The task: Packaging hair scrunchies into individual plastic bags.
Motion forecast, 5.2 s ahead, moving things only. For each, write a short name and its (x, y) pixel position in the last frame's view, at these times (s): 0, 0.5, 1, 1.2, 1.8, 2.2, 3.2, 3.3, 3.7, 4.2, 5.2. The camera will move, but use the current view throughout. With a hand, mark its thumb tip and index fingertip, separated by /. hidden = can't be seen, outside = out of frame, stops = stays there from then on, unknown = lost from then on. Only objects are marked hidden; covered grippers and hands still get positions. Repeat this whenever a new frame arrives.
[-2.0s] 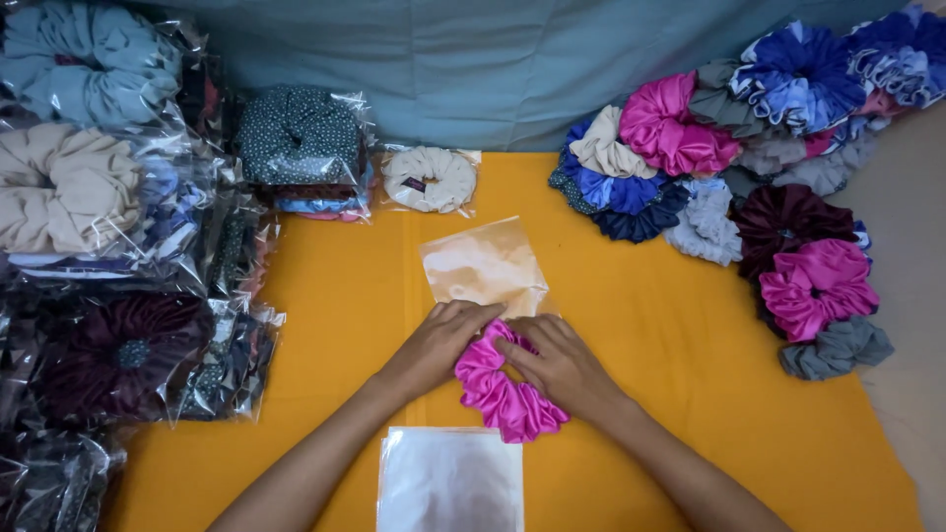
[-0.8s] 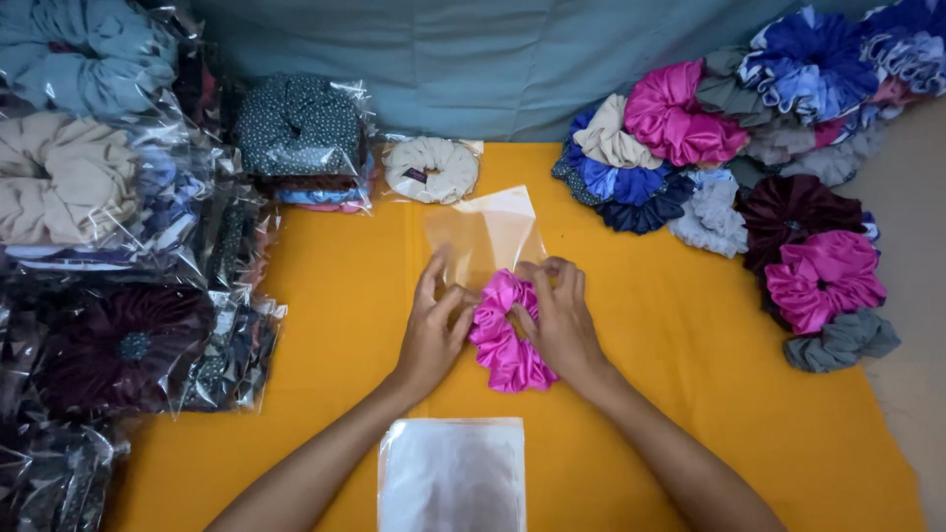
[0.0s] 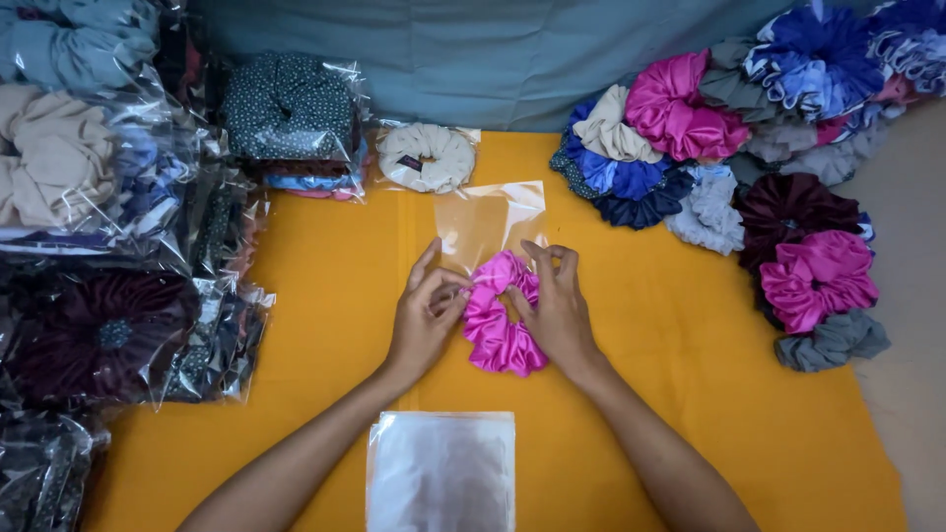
pink satin scrunchie: (504, 313) (505, 314) (507, 310) (502, 310) (505, 302) (500, 307) (501, 304) (501, 302) (503, 303) (502, 296) (525, 287)
clear plastic bag: (491, 239) (480, 244) (477, 240) (475, 242) (473, 238) (479, 244) (479, 244) (481, 243) (485, 243) (486, 246) (512, 259)
left hand: (467, 296)/(468, 285) (463, 295)/(458, 281) (466, 302)/(457, 286) (464, 294)/(455, 286) (469, 301)/(458, 280) (471, 298)/(457, 287) (471, 294)/(456, 288) (472, 291)/(457, 286) (474, 301)/(458, 278) (472, 296)/(462, 281) (479, 327)/(500, 287)
right hand: (513, 292)/(524, 243) (530, 309)/(525, 246) (525, 298)/(532, 252) (517, 301)/(524, 259) (532, 285)/(525, 259) (523, 289)/(531, 273) (525, 289)/(540, 261) (533, 283)/(539, 261) (539, 286)/(542, 261) (491, 341)/(487, 300) (517, 331)/(513, 288)

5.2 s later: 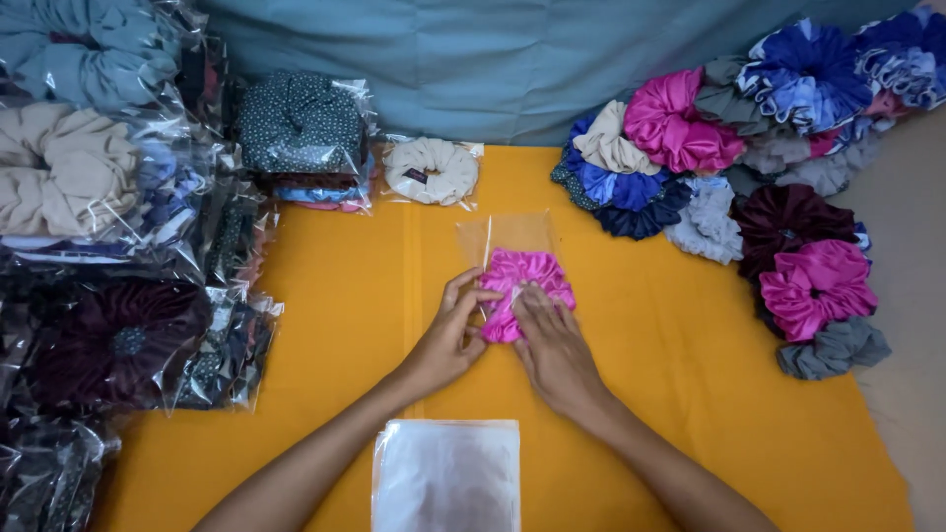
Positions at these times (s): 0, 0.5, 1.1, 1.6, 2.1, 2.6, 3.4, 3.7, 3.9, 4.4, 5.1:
pink satin scrunchie: (525, 297) (520, 298) (518, 292) (520, 287) (512, 260) (512, 262) (506, 254) (504, 250) (505, 248) (506, 248) (522, 254)
left hand: (480, 337)/(500, 297) (489, 338)/(494, 295) (515, 371)/(512, 354) (513, 385)/(504, 346) (510, 382)/(502, 339) (515, 386)/(511, 339) (517, 382)/(500, 337) (515, 382)/(500, 334) (515, 382)/(501, 334) (514, 383)/(501, 336) (551, 259)/(550, 228)
right hand: (517, 340)/(513, 298) (507, 358)/(511, 297) (517, 350)/(511, 307) (512, 338)/(513, 292) (506, 304)/(500, 254) (500, 302)/(500, 254) (490, 292)/(490, 244) (485, 277)/(485, 236) (480, 277)/(474, 238) (479, 274)/(473, 233) (487, 307)/(487, 264)

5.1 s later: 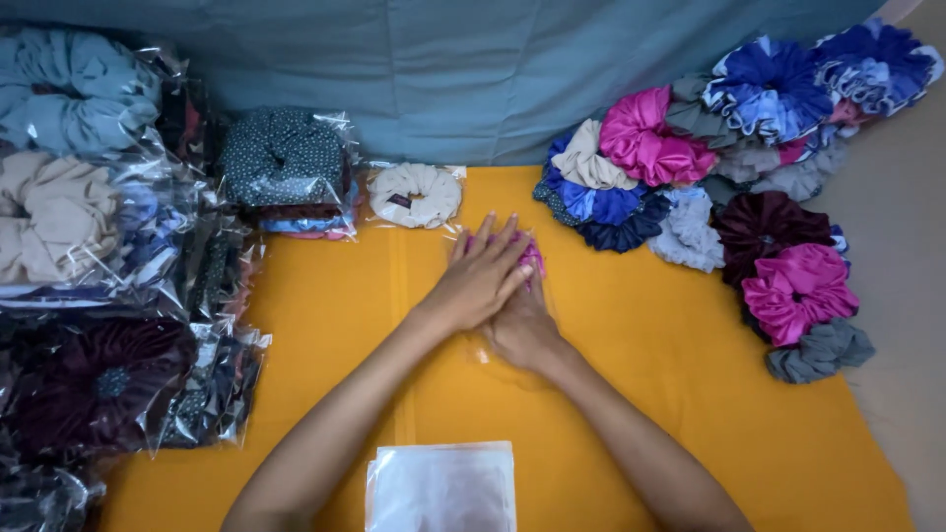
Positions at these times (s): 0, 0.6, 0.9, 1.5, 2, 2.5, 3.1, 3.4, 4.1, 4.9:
left hand: (529, 270)/(527, 239) (525, 285)/(531, 248) (525, 293)/(533, 252) (526, 304)/(537, 276) (525, 310)/(541, 281) (520, 310)/(541, 282) (513, 319)/(534, 291) (512, 316)/(535, 291) (507, 334)/(512, 315) (472, 324)/(466, 321)
right hand: (472, 320)/(471, 278) (490, 356)/(494, 315) (488, 349)/(502, 324) (487, 356)/(499, 319) (500, 350)/(495, 318) (567, 308)/(567, 295) (558, 318)/(547, 305) (561, 325)/(543, 319) (553, 315)/(550, 310) (555, 308)/(556, 301)

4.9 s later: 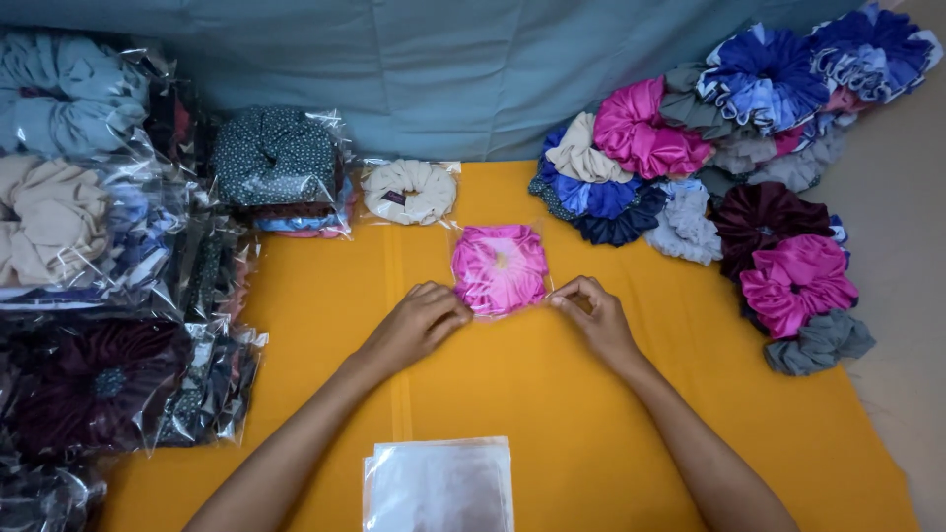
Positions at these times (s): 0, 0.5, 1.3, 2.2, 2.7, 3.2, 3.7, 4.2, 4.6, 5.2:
pink satin scrunchie: (500, 267) (502, 267) (506, 269) (503, 268) (500, 267) (499, 267) (499, 256) (499, 256) (491, 283) (482, 288)
clear plastic bag: (500, 270) (502, 270) (506, 270) (503, 270) (500, 269) (499, 267) (499, 256) (499, 256) (491, 283) (482, 288)
left hand: (466, 324)/(461, 320) (464, 324)/(461, 320) (466, 321)/(458, 318) (465, 304)/(469, 295) (467, 322)/(464, 290) (460, 312)/(464, 284) (463, 289)/(465, 275) (471, 233)/(460, 236) (457, 234)/(441, 238) (492, 281)/(486, 247)
right hand: (551, 306)/(552, 299) (553, 308)/(552, 301) (556, 312)/(558, 307) (550, 314)/(541, 292) (532, 325)/(535, 289) (529, 321)/(534, 285) (532, 306)/(537, 282) (542, 240)/(546, 240) (527, 248)/(527, 241) (518, 251)/(516, 246)

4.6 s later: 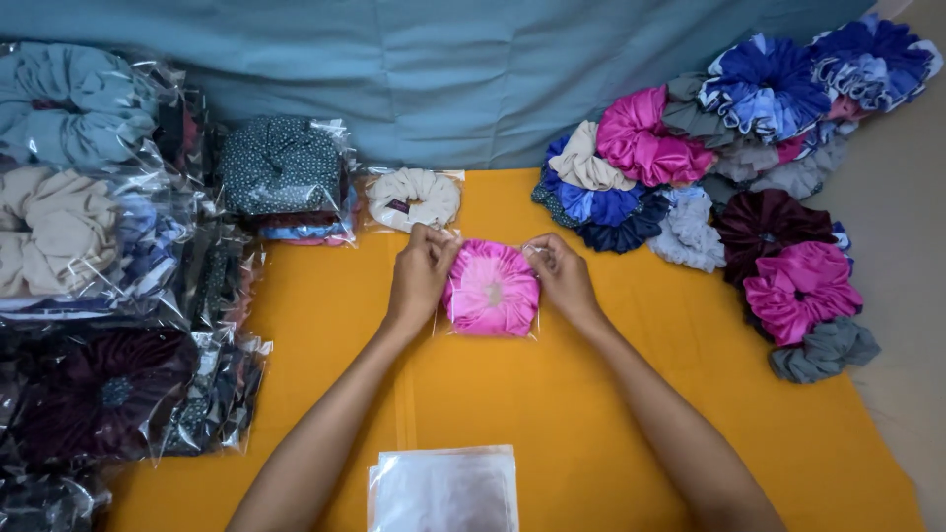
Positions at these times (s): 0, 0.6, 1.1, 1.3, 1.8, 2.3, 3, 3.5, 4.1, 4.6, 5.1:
left hand: (458, 240)/(442, 244) (493, 286)/(487, 253) (497, 291)/(490, 253) (496, 293)/(489, 255) (495, 291)/(490, 256) (489, 289)/(491, 253) (459, 287)/(479, 268) (460, 292)/(448, 244) (466, 292)/(437, 240) (447, 264)/(449, 246) (446, 268)/(439, 271)
right hand: (527, 253)/(527, 247) (519, 256)/(516, 251) (530, 247)/(526, 249) (516, 269)/(511, 240) (504, 295)/(503, 256) (505, 294)/(505, 255) (516, 293)/(506, 255) (513, 295)/(518, 253) (520, 295)/(521, 254) stops

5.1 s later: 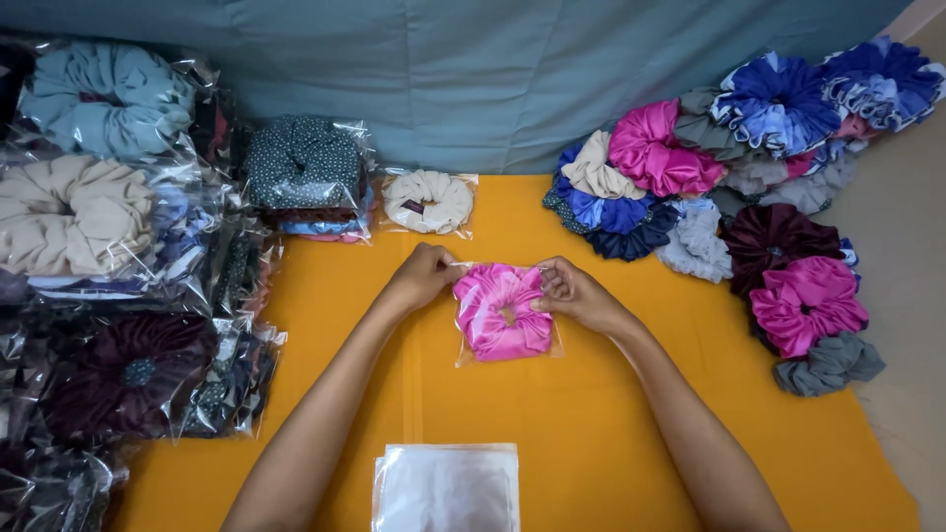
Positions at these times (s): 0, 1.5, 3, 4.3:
pink satin scrunchie: (504, 312) (421, 188) (425, 187) (458, 190)
clear plastic bag: (506, 312) (423, 190) (428, 190) (460, 192)
left hand: (464, 275)/(457, 277) (433, 182)/(414, 155) (451, 194)/(443, 159) (808, 326)/(806, 289)
right hand: (535, 309)/(537, 271) (446, 179)/(451, 151) (475, 205)/(477, 166) outside

